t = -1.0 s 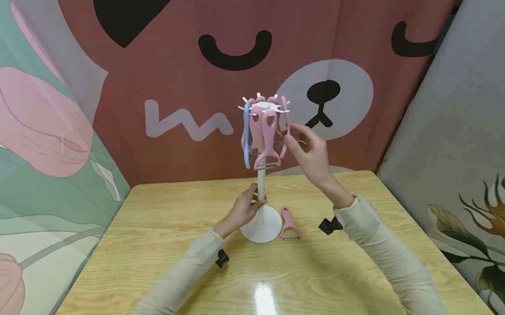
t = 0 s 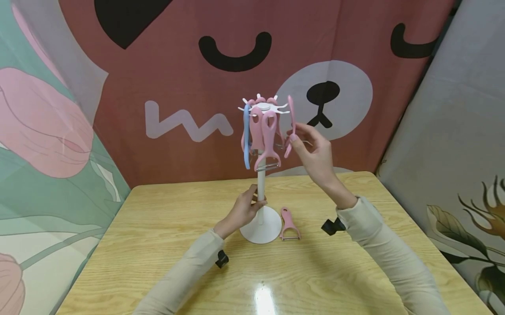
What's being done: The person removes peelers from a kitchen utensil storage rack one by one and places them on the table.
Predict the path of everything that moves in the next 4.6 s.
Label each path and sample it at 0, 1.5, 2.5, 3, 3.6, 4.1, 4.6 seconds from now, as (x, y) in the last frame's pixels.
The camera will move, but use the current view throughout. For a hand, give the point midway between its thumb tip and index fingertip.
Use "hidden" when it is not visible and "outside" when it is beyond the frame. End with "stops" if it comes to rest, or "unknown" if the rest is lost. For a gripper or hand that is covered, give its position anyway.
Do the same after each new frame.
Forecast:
pink Y-shaped peeler: (293, 129) (297, 141) (299, 151) (300, 154) (300, 157) (303, 163) (305, 167)
right hand: (295, 132) (298, 144) (300, 155) (301, 159) (302, 163) (305, 167) (307, 170)

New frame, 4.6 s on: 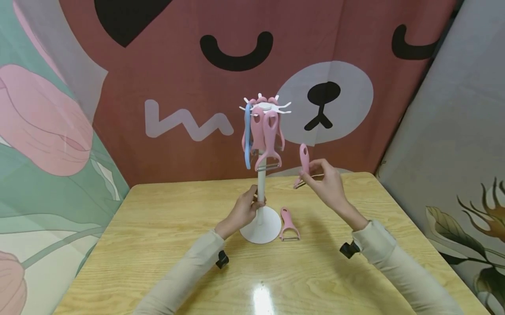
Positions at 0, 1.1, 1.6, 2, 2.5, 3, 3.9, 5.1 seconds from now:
pink Y-shaped peeler: (305, 167) (307, 176) (308, 182) (308, 186) (308, 191) (308, 192) (306, 207) (306, 219)
right hand: (307, 171) (309, 180) (310, 185) (309, 189) (309, 194) (309, 197) (310, 210) (309, 219)

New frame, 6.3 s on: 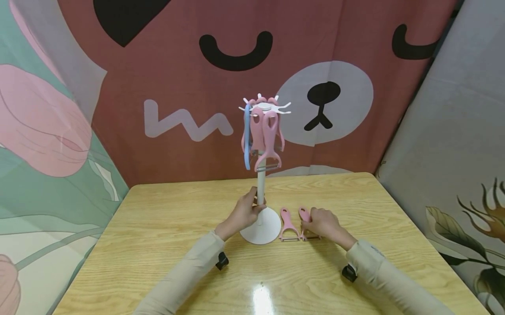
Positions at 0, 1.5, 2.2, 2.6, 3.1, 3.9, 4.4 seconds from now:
right hand: (310, 226) (308, 214) (304, 208) (302, 203) (299, 192) (298, 179) (298, 174)

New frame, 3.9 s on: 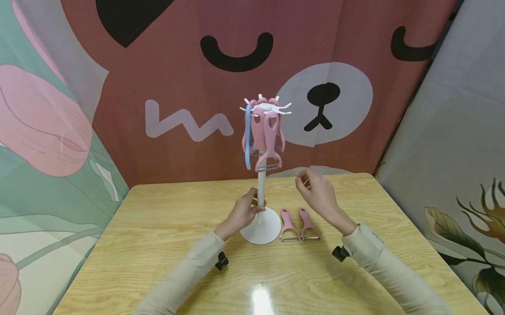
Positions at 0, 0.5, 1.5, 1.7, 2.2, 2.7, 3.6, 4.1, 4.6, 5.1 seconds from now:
right hand: (298, 180) (298, 174) (298, 167) (297, 166) (296, 161) (294, 158) (274, 155) stops

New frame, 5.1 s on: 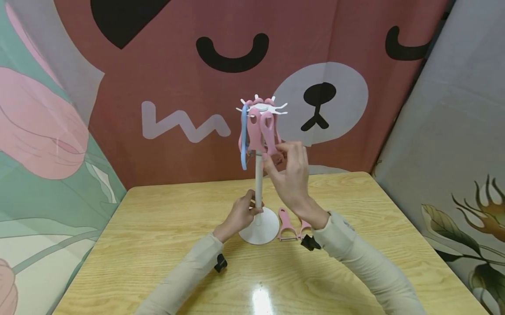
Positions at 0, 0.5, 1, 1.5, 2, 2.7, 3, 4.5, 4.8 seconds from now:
pink Y-shaped peeler: (270, 143) (270, 143) (271, 141) (271, 141) (273, 141) (277, 147) (281, 150) (287, 157) (289, 158)
right hand: (272, 151) (272, 151) (272, 150) (272, 149) (274, 149) (277, 155) (281, 157) (287, 165) (288, 166)

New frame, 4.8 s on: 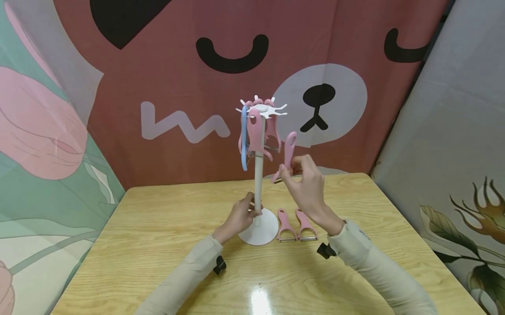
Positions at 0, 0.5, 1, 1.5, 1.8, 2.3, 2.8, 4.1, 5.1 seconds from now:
pink Y-shaped peeler: (288, 158) (288, 161) (291, 165) (295, 166) (297, 166) (300, 166) (302, 168) (311, 185) (318, 199)
right hand: (288, 167) (289, 170) (292, 173) (296, 174) (299, 174) (302, 174) (303, 176) (315, 191) (323, 205)

